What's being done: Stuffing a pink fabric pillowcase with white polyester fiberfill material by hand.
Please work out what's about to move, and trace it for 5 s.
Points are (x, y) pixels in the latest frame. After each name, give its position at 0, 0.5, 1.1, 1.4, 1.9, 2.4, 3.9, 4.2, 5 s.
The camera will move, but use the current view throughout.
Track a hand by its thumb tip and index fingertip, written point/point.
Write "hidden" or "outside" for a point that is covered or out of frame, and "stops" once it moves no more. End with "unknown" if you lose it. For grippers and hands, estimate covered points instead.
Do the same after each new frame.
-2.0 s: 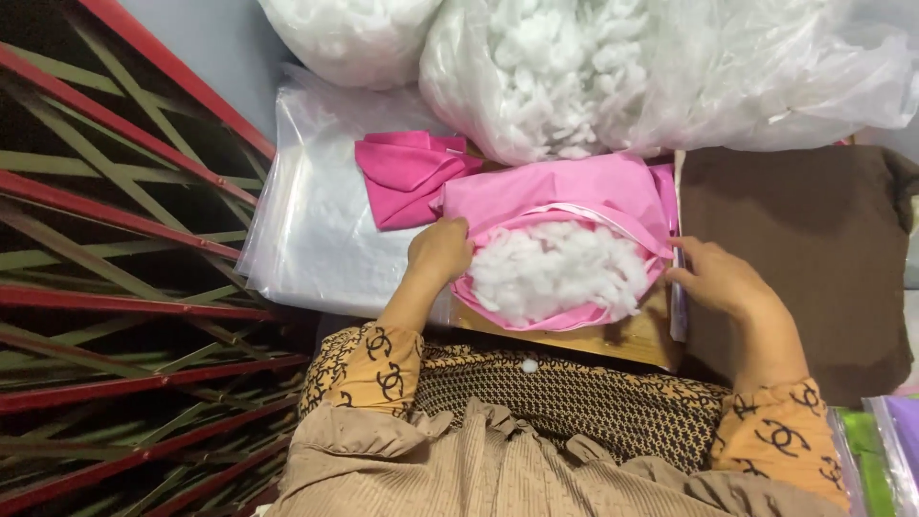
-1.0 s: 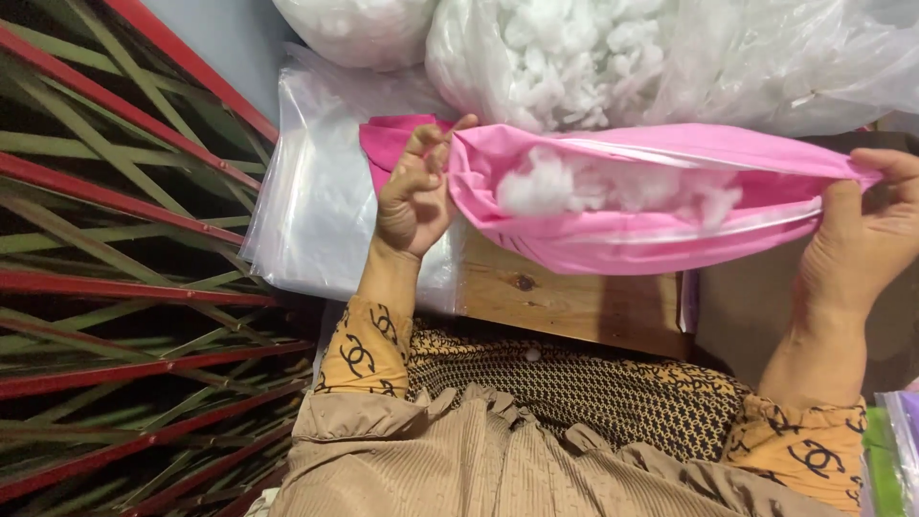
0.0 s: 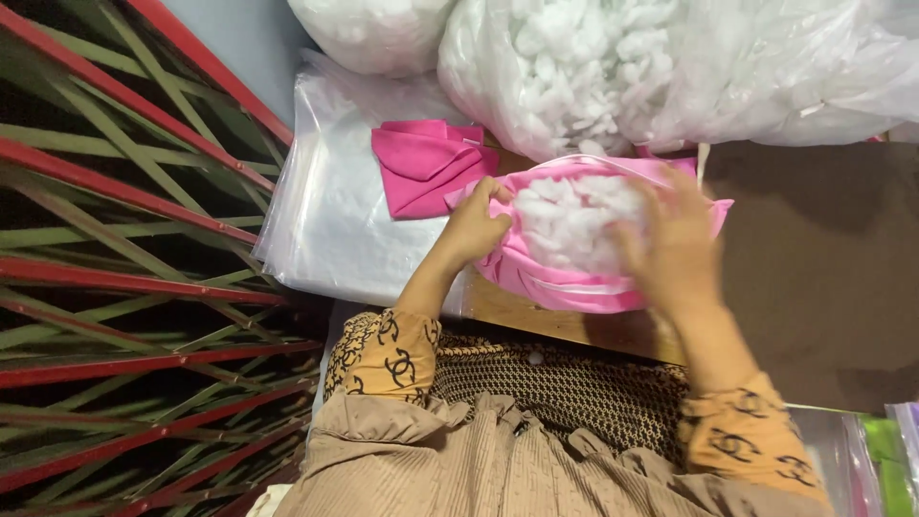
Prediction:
light pink pillowcase: (589, 234) (585, 236) (572, 249) (581, 218) (568, 239) (567, 239) (577, 242) (579, 246) (578, 250)
small tuft of white fiberfill: (590, 146) (590, 146) (590, 146) (590, 146) (590, 146) (590, 146) (590, 146) (599, 114) hidden
left hand: (507, 222)/(511, 202) (521, 221)/(526, 205) (543, 270)/(542, 235) (573, 244)/(577, 199) (577, 238)/(578, 208) (577, 238)/(562, 231) (583, 213)/(579, 185) (580, 152)/(583, 137) (569, 307)/(557, 242)
right hand: (619, 221)/(631, 179) (567, 251)/(562, 234) (585, 252)/(580, 219) (592, 231)/(589, 192) (638, 245)/(630, 211) (611, 259)/(600, 247) (630, 206)/(631, 183) (608, 148)/(612, 127) (579, 267)/(582, 226)

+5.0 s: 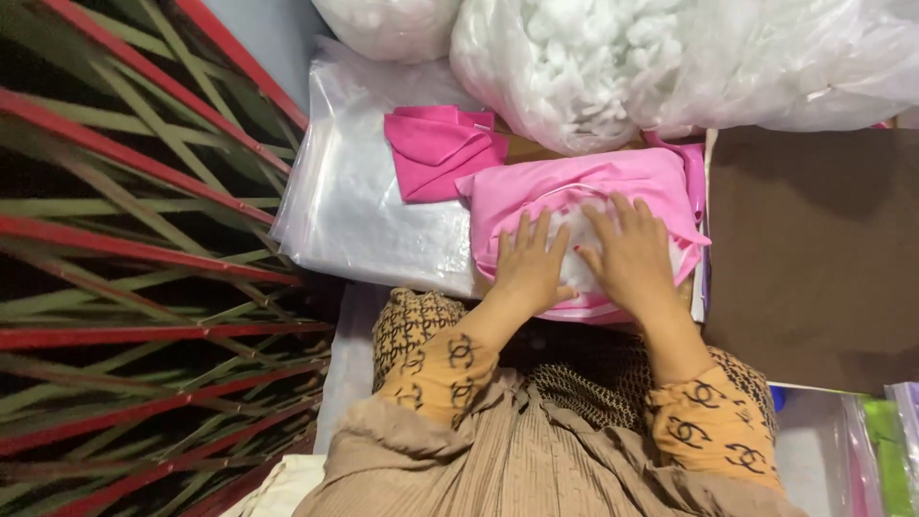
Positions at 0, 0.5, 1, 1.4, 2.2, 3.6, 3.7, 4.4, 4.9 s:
handful of white fiberfill: hidden hidden outside (609, 22) (611, 192) (608, 195) (607, 208) (582, 220) (574, 207)
left hand: (572, 287)/(562, 224) (577, 257)/(570, 192) (563, 41)/outside (584, 15)/(585, 10) (566, 200)/(570, 180) (587, 196)/(590, 196) (572, 212)/(566, 204) (551, 225)/(538, 212) (552, 210)/(555, 190)
right hand: (582, 249)/(586, 209) (595, 239)/(592, 188) (612, 64)/outside (619, 30)/outside (636, 213)/(624, 178) (613, 218)/(620, 196) (628, 220)/(633, 198) (605, 254)/(598, 197) (605, 229)/(606, 214)

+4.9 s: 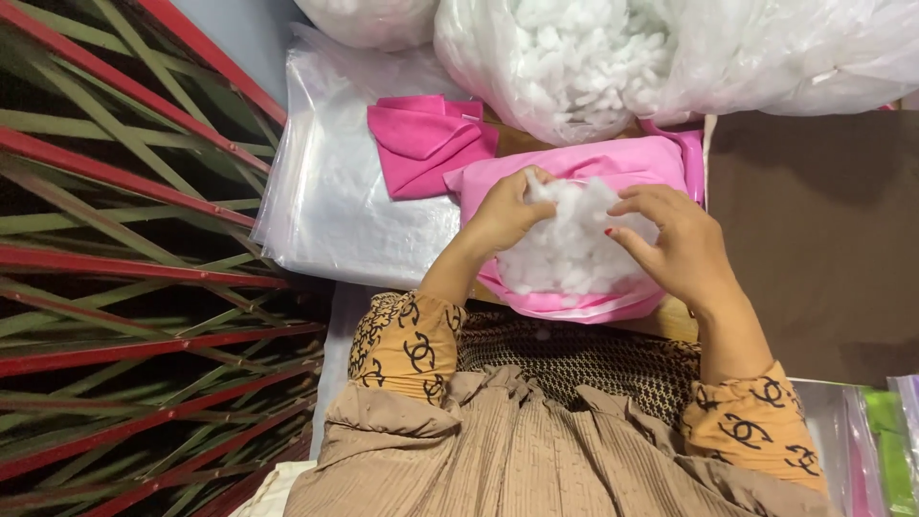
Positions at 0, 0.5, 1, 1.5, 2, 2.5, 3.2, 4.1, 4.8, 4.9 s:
handful of white fiberfill: (577, 210) (588, 203) (598, 214) (624, 221) hidden hidden hidden hidden hidden hidden
left hand: (553, 211)/(556, 190) (565, 206)/(570, 185) (574, 233)/(582, 201) (561, 207)/(563, 187) (557, 271)/(573, 220) (584, 280)/(579, 209) (570, 270)/(576, 207) (579, 261)/(579, 208) (568, 289)/(582, 226) (552, 278)/(574, 221)
right hand: (611, 233)/(612, 218) (613, 225)/(619, 216) (605, 249)/(612, 190) (661, 224)/(658, 191) (589, 261)/(569, 230) (626, 262)/(623, 211) (593, 272)/(594, 206) (601, 257)/(603, 212) (592, 286)/(583, 226) (590, 273)/(586, 218)

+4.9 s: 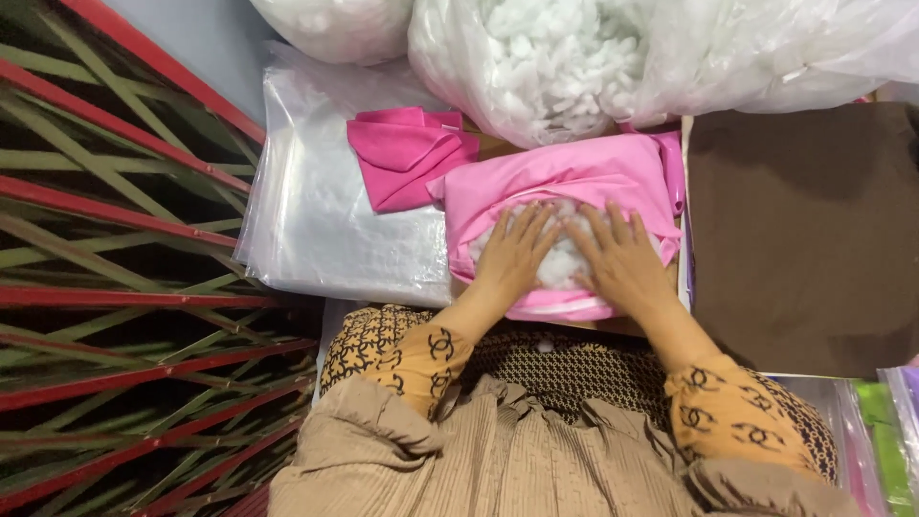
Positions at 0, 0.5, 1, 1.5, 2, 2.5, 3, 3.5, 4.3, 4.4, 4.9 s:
light pink pillowcase: (560, 224) (560, 222) (562, 221) (566, 219) (610, 196) (617, 189) (606, 196) (622, 195) (619, 201) (615, 203) (595, 215)
left hand: (541, 281)/(559, 224) (550, 275)/(547, 210) (477, 224)/(473, 216) (478, 219)/(473, 225) (452, 157)/(449, 156) (456, 170)/(448, 159) (460, 152)/(469, 131) (476, 162)/(463, 135) (497, 178)/(491, 163) (500, 177)/(494, 167) (533, 192)/(538, 175)
right hand: (578, 275)/(569, 220) (564, 269)/(568, 216) (654, 246)/(652, 203) (687, 237)/(687, 229) (785, 184)/(819, 160) (815, 164)/(827, 160) (803, 161)/(815, 155) (833, 156)/(843, 152) (824, 162)/(828, 152) (812, 169)/(815, 158) (592, 209)/(591, 190)

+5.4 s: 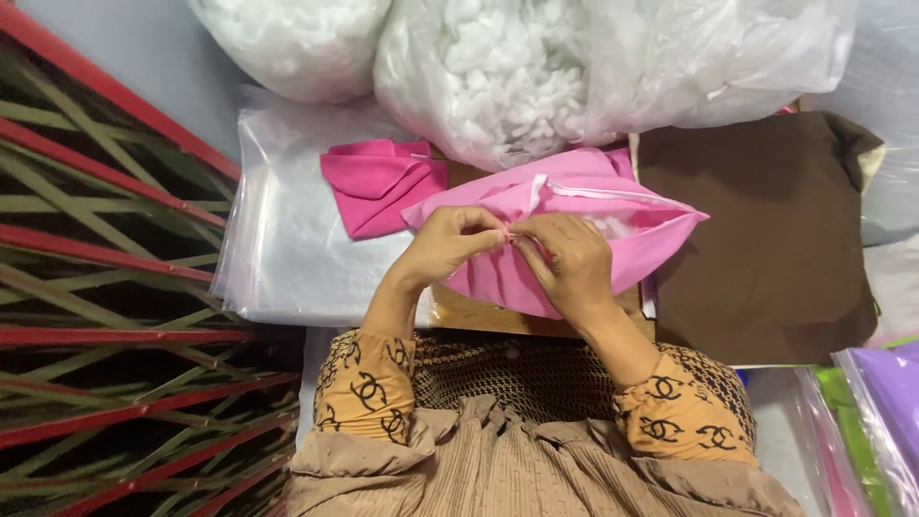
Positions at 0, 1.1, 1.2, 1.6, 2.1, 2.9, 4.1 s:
light pink pillowcase: (567, 230) (551, 219) (553, 214) (549, 226) (531, 259) (524, 242) (569, 232)
left hand: (502, 238)/(507, 233) (476, 247)/(470, 250) (452, 227)/(449, 232) (426, 240)/(425, 241) (520, 264)/(500, 219) (549, 299)/(535, 255) (449, 285)/(462, 253)
right hand: (516, 238)/(513, 229) (546, 223)/(545, 226) (588, 203)/(585, 205) (713, 214)/(711, 217) (528, 246)/(541, 215) (601, 278)/(586, 253) (643, 300)/(639, 274)

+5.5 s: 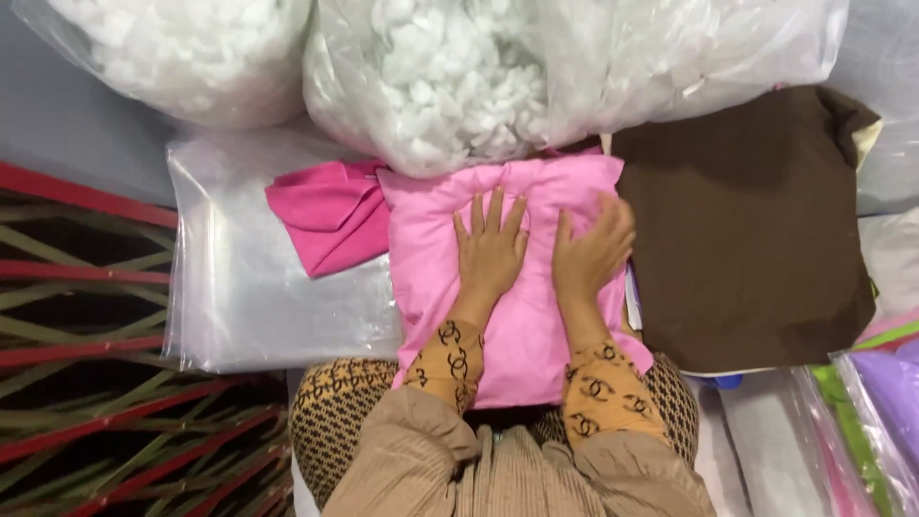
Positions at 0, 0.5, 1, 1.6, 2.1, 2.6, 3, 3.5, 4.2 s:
light pink pillowcase: (514, 280) (502, 310) (504, 305) (504, 302) (502, 299) (503, 304) (506, 306) (509, 305) (533, 307)
left hand: (525, 233)/(522, 199) (506, 257)/(506, 186) (512, 264)/(505, 238) (506, 230)/(513, 200) (517, 235)/(521, 208) (531, 241)/(543, 232) (525, 246)/(530, 225) (441, 230)/(403, 202) (484, 264)/(493, 251)
right hand: (555, 217)/(593, 192) (556, 269)/(566, 272) (536, 244)/(535, 230) (539, 251)/(555, 199) (544, 233)/(550, 209) (575, 221)/(554, 218) (544, 230)/(556, 227) (530, 237)/(562, 196) (515, 275)/(529, 181)

